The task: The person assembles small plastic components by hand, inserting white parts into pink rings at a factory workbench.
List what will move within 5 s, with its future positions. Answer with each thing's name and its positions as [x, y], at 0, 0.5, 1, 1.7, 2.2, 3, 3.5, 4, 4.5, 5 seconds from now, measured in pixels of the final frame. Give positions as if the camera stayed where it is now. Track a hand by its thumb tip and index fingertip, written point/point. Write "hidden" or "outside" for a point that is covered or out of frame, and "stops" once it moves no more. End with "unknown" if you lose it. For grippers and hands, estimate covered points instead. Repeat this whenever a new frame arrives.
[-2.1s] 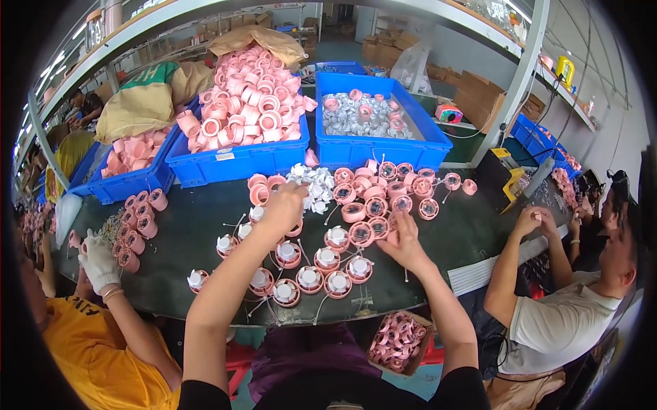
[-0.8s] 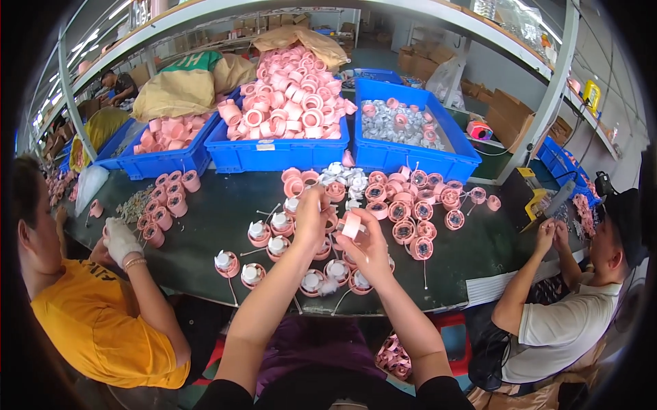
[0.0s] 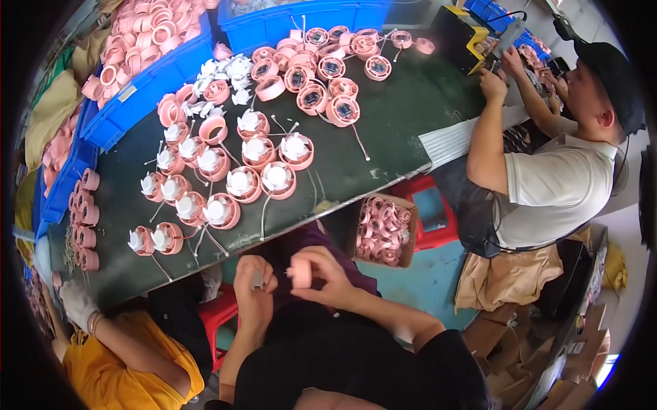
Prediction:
pink ring housing with wire: [301, 273] [274, 284] [267, 285] [271, 289] [247, 286] [131, 247] stops
white plastic impeller: [258, 279] [247, 294] [248, 293] [241, 294] [235, 294] [156, 262] [124, 245] stops
pink ring housing with wire: [344, 111] [344, 111] [344, 111] [344, 111] [344, 111] [344, 111] [344, 111] [348, 101] [311, 166] [214, 288]
white plastic impeller: hidden hidden hidden hidden hidden hidden [345, 232] [208, 266] [193, 274] [203, 294]
left hand: [242, 263]/[254, 269] [241, 279]/[255, 261] [246, 273]/[261, 251] [242, 280]/[256, 250] [269, 289]/[240, 252] [115, 250]/[97, 239] [359, 240]/[340, 196] [187, 265]/[192, 238] [175, 265]/[184, 250] [190, 278]/[196, 249]
right hand: [295, 292]/[297, 257] [274, 307]/[263, 267] [270, 303]/[257, 266] [273, 303]/[261, 268] [287, 300]/[276, 248] [395, 239]/[400, 231] [344, 239]/[340, 216] [341, 122]/[345, 88] [293, 194]/[307, 138] [233, 302]/[204, 270]

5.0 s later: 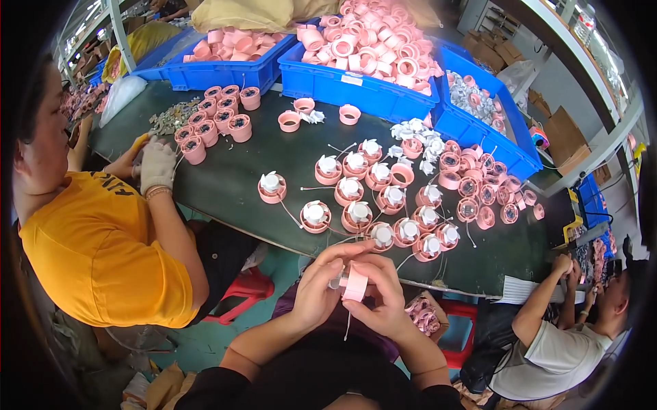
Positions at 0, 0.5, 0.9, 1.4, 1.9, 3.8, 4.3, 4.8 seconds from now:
pink ring housing with wire: [355, 284] [352, 288] [355, 238] hidden hidden [290, 151] stops
white plastic impeller: [338, 281] [343, 258] [347, 240] hidden hidden [289, 143] stops
pink ring housing with wire: [467, 210] [467, 210] [467, 210] [464, 208] [471, 215] [322, 277] [366, 248] [395, 258]
left hand: [339, 263]/[361, 247] [341, 272]/[364, 251] [359, 242]/[353, 205] [312, 149]/[299, 133] [326, 123]/[327, 117] [317, 258]/[323, 227] [364, 259]/[351, 211] [385, 270]/[376, 223]
right hand: [345, 302]/[353, 265] [341, 305]/[349, 273] [369, 284]/[379, 230] [455, 215]/[471, 199] [464, 218]/[479, 201] [318, 291]/[324, 254] [368, 258]/[368, 228] [397, 265]/[397, 232]

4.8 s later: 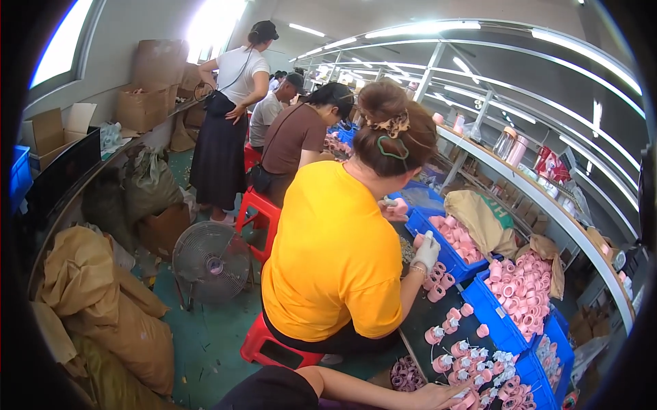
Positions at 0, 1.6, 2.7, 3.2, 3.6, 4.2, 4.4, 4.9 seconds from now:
pink ring housing with wire: [467, 400] outside stops
pink ring housing with wire: hidden outside [449, 398] [448, 399] [476, 369] [466, 339] [463, 331] [463, 331]
white plastic impeller: hidden [449, 383] hidden hidden [472, 363] [467, 334] [465, 326] [465, 326]
pink ring housing with wire: [518, 409] [518, 409] [518, 409] [518, 409] [518, 409] outside outside outside
left hand: [458, 404]/[473, 378] [455, 377]/[461, 379] unknown
right hand: [464, 405]/[473, 392] outside [434, 404]/[463, 387] [431, 406]/[460, 390] [490, 403]/[502, 393] outside outside outside/[514, 399]

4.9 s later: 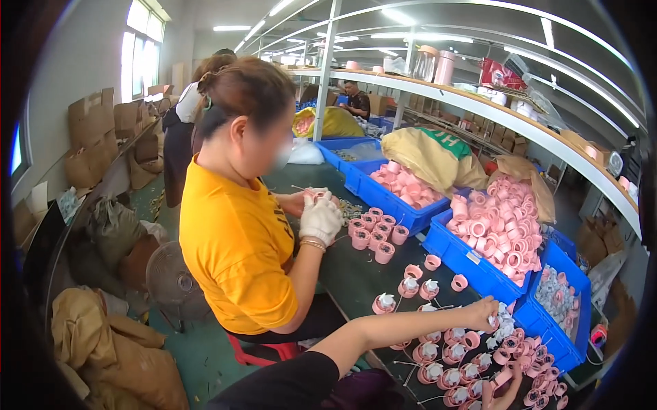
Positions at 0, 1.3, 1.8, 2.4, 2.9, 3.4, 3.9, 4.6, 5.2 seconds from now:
pink ring housing with wire: [497, 385] [410, 380] [438, 373] [456, 327] [464, 297] stops
white plastic impeller: [494, 320] [403, 371] hidden hidden [467, 292] stops
pink ring housing with wire: [514, 364] [514, 364] [514, 364] [506, 370] [509, 368] [467, 375] [454, 372] [442, 364] [451, 365]
white plastic impeller: hidden hidden hidden hidden [495, 327] [455, 357] [441, 351] [435, 356] hidden
left hand: [488, 333]/[490, 317] [420, 351]/[441, 360] [459, 360]/[470, 354] [470, 311]/[465, 300] [489, 323]/[492, 329] [454, 341]/[461, 354] [442, 358]/[441, 353] [435, 345]/[449, 352] [444, 360]/[462, 349]
right hand: [487, 384]/[514, 365] [394, 387]/[425, 364] [425, 383]/[461, 358] [493, 373]/[512, 366] [491, 374]/[511, 360] [438, 384]/[472, 366] [424, 381]/[458, 364] [413, 377]/[446, 359] [418, 378]/[452, 359]

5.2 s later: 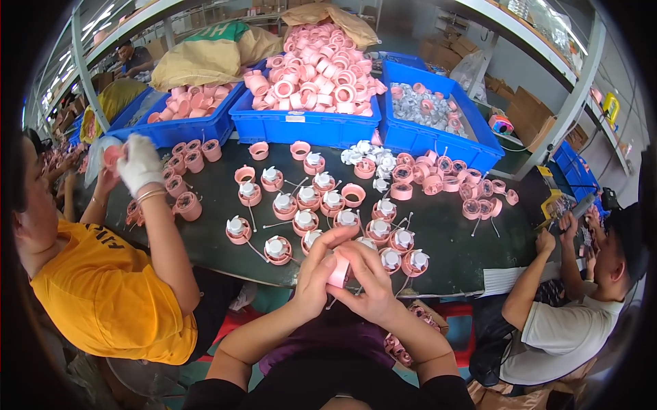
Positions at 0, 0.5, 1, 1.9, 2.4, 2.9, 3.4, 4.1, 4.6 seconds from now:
pink ring housing with wire: [340, 269] hidden hidden [232, 194] stops
pink ring housing with wire: [401, 191] [401, 191] [409, 207] [420, 199] [376, 243] [355, 258] [368, 252] [383, 230] [391, 218]
white plastic impeller: hidden hidden hidden [380, 179] [361, 228] [340, 247] [355, 241] [378, 223] [393, 212]
pink ring housing with wire: hidden hidden [403, 175] [403, 175] [403, 175] [403, 175] [403, 175] [393, 183] [418, 190]
left hand: [334, 257]/[346, 228] [269, 177]/[262, 151] [236, 176]/[225, 166] [380, 188]/[379, 177] [360, 225]/[372, 213] [330, 240]/[358, 226] [363, 238]/[371, 215] [404, 229]/[403, 214] [385, 176]/[386, 162]
right hand: [329, 287]/[342, 249] [398, 190]/[408, 181] [401, 215]/[408, 192] [414, 207]/[422, 189] [367, 262]/[381, 223] [346, 278]/[361, 238] [359, 268]/[375, 230] [394, 194]/[395, 175] [408, 203]/[419, 176]

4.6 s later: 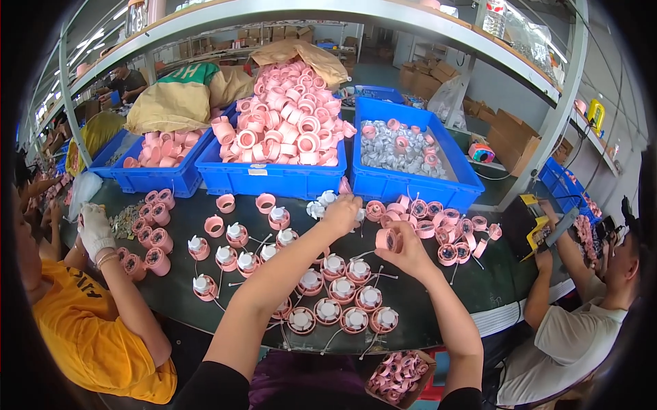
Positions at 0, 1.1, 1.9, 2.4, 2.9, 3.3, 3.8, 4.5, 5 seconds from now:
pink ring housing with wire: [388, 241] [316, 313] [346, 297] [362, 279] [375, 263] stops
white plastic impeller: [359, 214] [306, 304] hidden hidden [376, 256] stops
pink ring housing with wire: hidden hidden hidden [398, 232] [381, 234] [376, 243] [319, 305] [375, 291] [397, 291]
white plastic impeller: hidden hidden hidden hidden hidden [341, 230] [313, 293] [362, 274] hidden
left hand: [356, 224]/[357, 210] [297, 289]/[322, 270] [348, 269]/[359, 253] [389, 262]/[389, 246] [348, 230]/[357, 219] [350, 223]/[354, 221] [320, 276]/[348, 256] [383, 274]/[384, 246] [402, 300]/[407, 284]
right hand: [378, 254]/[389, 225] [315, 328]/[320, 292] [339, 308]/[350, 272] [390, 220]/[398, 216] [377, 247]/[383, 223] [366, 257]/[379, 226] [323, 311]/[334, 269] [368, 305]/[379, 258] [403, 246]/[415, 224]

